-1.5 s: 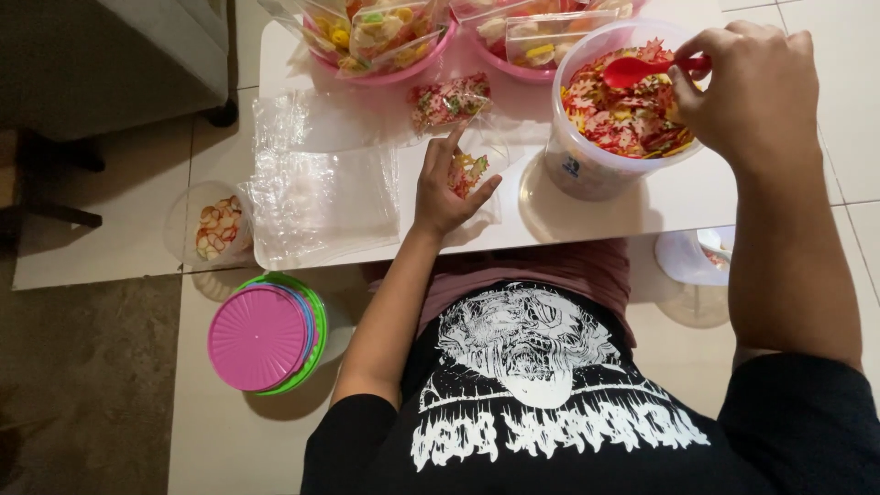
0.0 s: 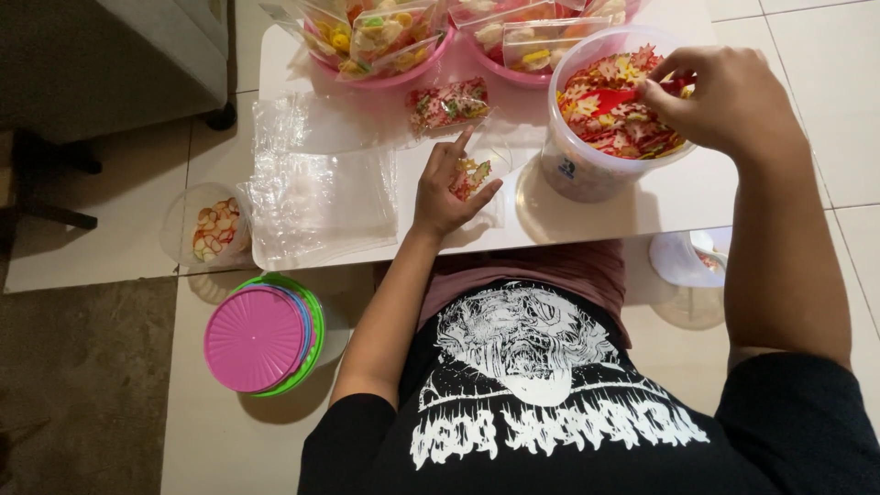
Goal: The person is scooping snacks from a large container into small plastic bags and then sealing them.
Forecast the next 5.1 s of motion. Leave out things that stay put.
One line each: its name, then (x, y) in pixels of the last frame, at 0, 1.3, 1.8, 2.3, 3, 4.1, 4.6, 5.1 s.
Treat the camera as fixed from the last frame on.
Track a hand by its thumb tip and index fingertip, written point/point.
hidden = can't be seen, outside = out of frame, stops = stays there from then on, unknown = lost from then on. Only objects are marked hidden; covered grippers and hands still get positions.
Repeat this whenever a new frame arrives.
red plastic spoon: (637, 94) (567, 91) (659, 71) (617, 118) (617, 118) (623, 79) (587, 78) (617, 105)
left hand: (500, 184)/(472, 129) (499, 188)/(474, 134) (496, 180)/(445, 124) (503, 188)/(456, 123) (505, 190)/(469, 128) (503, 190)/(472, 131) (501, 190)/(469, 130) (503, 190)/(460, 126)
right hand: (648, 90)/(665, 76) (579, 76)/(598, 79) (683, 67)/(687, 63) (640, 122)/(644, 106) (632, 119)/(645, 98) (654, 79)/(664, 57) (602, 71)/(618, 70) (637, 102)/(638, 90)

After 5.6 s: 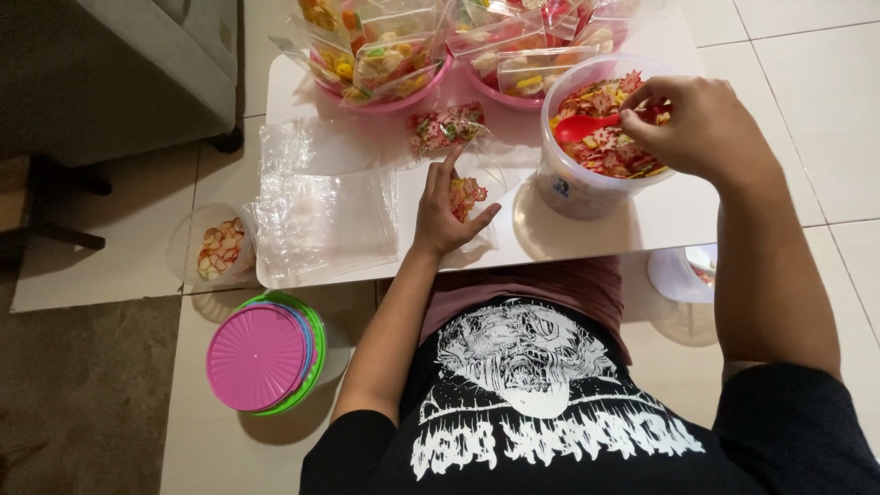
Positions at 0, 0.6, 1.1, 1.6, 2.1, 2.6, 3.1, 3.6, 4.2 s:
red plastic spoon: (608, 121) (610, 120) (608, 135) (605, 134) (615, 136) (621, 124) (611, 126) (620, 108) (606, 82)
right hand: (633, 120)/(637, 109) (636, 120)/(644, 105) (628, 132)/(631, 113) (625, 132)/(628, 118) (636, 133)/(643, 125) (636, 120)/(641, 111) (631, 123)/(636, 112) (642, 105)/(649, 90) (626, 79)/(629, 78)

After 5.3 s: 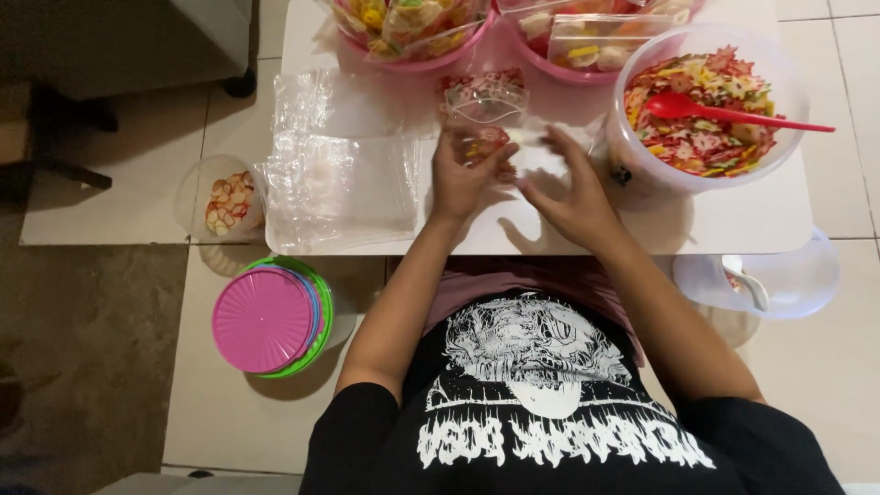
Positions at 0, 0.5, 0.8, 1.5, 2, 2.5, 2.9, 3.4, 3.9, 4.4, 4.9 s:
small clear zip bag of snacks: (485, 139) (514, 142) (505, 144) (505, 134) (508, 130) (506, 128) (505, 130) (502, 124) (505, 126) (515, 128) (512, 132)
left hand: (528, 152)/(488, 134) (535, 169)/(525, 133) (532, 154)/(527, 131) (506, 141)/(506, 128) (508, 140)/(507, 129) (510, 139)/(510, 127) (509, 142)/(509, 129) (505, 135)/(506, 123) (503, 122)/(506, 103) (511, 116)/(507, 102) (509, 136)/(505, 107)
right hand: (517, 186)/(550, 126) (517, 185)/(517, 175) (508, 195)/(516, 185) (547, 276)/(547, 289) (535, 271)/(531, 271) (527, 272)/(527, 278) (502, 274)/(509, 285) (538, 256)/(526, 261) (502, 176)/(512, 163) (514, 170)/(517, 140) (519, 163)/(524, 141)

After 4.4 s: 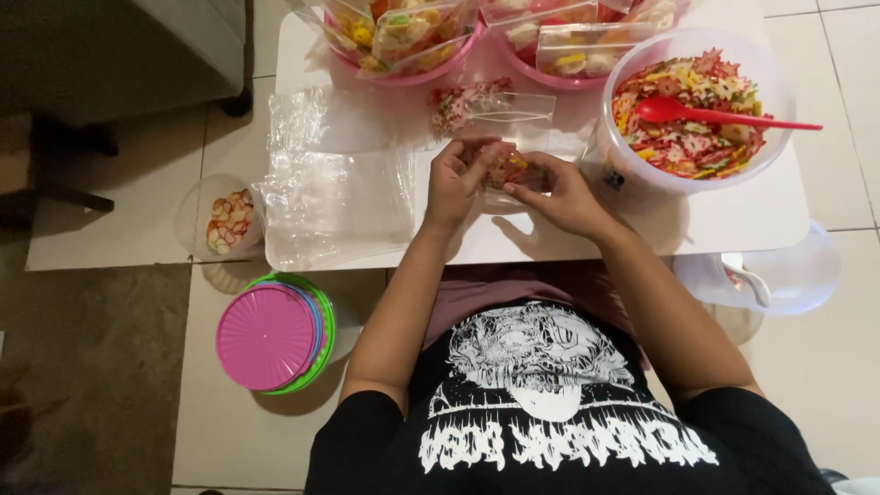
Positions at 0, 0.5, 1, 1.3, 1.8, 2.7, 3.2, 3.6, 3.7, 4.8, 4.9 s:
small clear zip bag of snacks: (507, 155) (505, 159) (488, 175) (493, 176) (493, 179) (505, 147) (511, 153) (522, 142) stops
left hand: (502, 147)/(499, 132) (502, 165)/(497, 136) (481, 157)/(489, 149) (491, 163)/(496, 153) (492, 166)/(495, 157) (500, 147)/(496, 140) (503, 149)/(505, 136) (502, 147)/(505, 131) (501, 152)/(505, 141) (500, 162)/(495, 141) (501, 162)/(494, 143)
right hand: (509, 194)/(511, 165) (514, 187)/(518, 165) (526, 220)/(548, 223) (520, 286)/(527, 277) (525, 277)/(533, 269) (509, 172)/(514, 152) (506, 182)/(504, 160) (503, 172)/(507, 162) (502, 177)/(509, 165) (492, 169)/(504, 151) (493, 163)/(503, 144)

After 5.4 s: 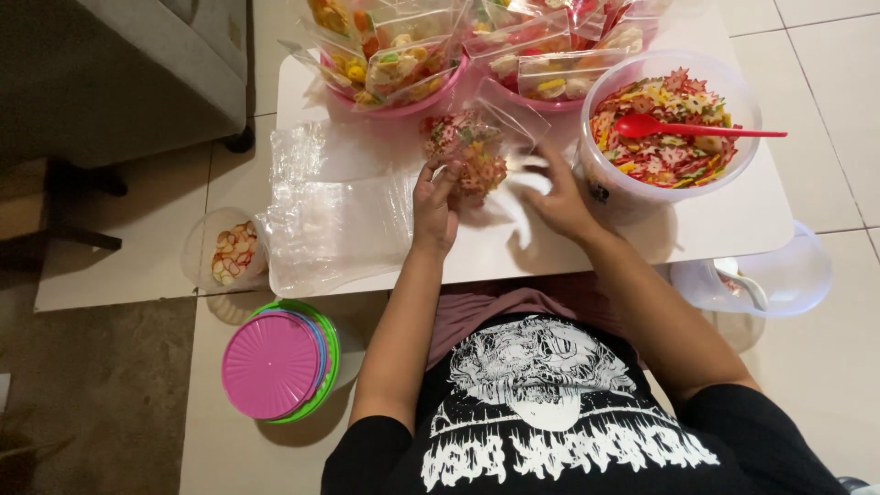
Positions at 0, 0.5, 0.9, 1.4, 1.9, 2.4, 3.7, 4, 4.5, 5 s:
small clear zip bag of snacks: (485, 157) (496, 181) (500, 184) (497, 173) (499, 174) (494, 175) (501, 158) (504, 162) (497, 162) (496, 185)
left hand: (457, 166)/(450, 154) (461, 169)/(455, 160) (474, 171)/(471, 160) (471, 174)/(478, 165) (489, 190)/(491, 162) (478, 177)/(483, 171) (489, 184)/(487, 178) (477, 179)/(475, 172) (484, 177)/(432, 139) (524, 210)/(473, 142)
right hand: (519, 197)/(527, 138) (555, 195)/(569, 124) (529, 171)/(520, 160) (503, 194)/(517, 156) (506, 172)/(512, 162) (506, 170)/(509, 158) (494, 179)/(498, 168) (505, 170)/(507, 172) (524, 170)/(524, 149) (510, 185)/(510, 160)

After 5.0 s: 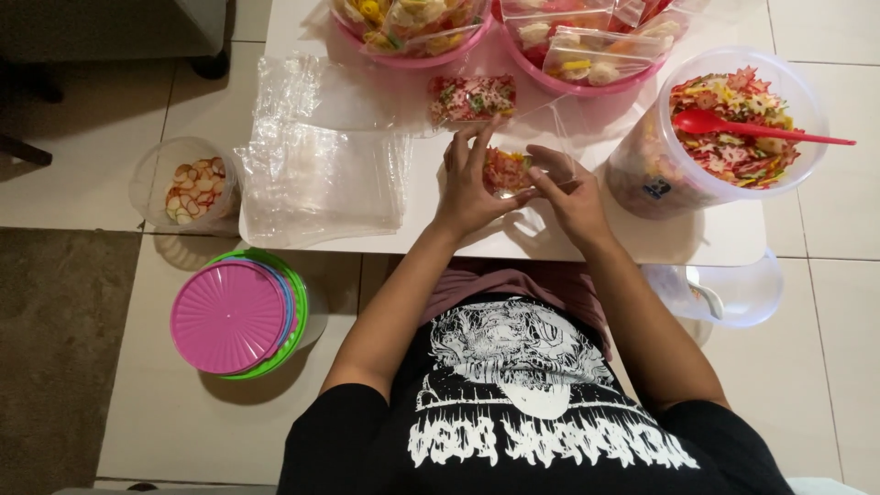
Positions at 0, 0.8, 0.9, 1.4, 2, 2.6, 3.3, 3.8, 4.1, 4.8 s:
red plastic spoon: (752, 131) (752, 131) (752, 131) (752, 131) (670, 148) (650, 145) (662, 142) (659, 151) (662, 146) (638, 103)
small clear zip bag of snacks: (514, 168) (509, 172) (511, 172) (508, 180) (509, 182) (507, 184) (506, 184) (505, 185) (505, 185) (506, 177)
large clear tub of colorful snacks: (718, 135) (718, 135) (718, 135) (710, 138) (654, 159) stops
left hand: (537, 198)/(499, 117) (542, 200)/(506, 123) (541, 197)/(505, 123) (545, 207)/(508, 125) (540, 200)/(509, 135) stops
right hand: (532, 170)/(534, 144) (565, 157)/(578, 134) (598, 145)/(611, 122) (650, 152)/(669, 147) (687, 167)/(698, 144) (672, 155)/(663, 133) (679, 145)/(684, 131) (687, 153)/(681, 137) (687, 147)/(689, 129) (661, 98)/(672, 92)

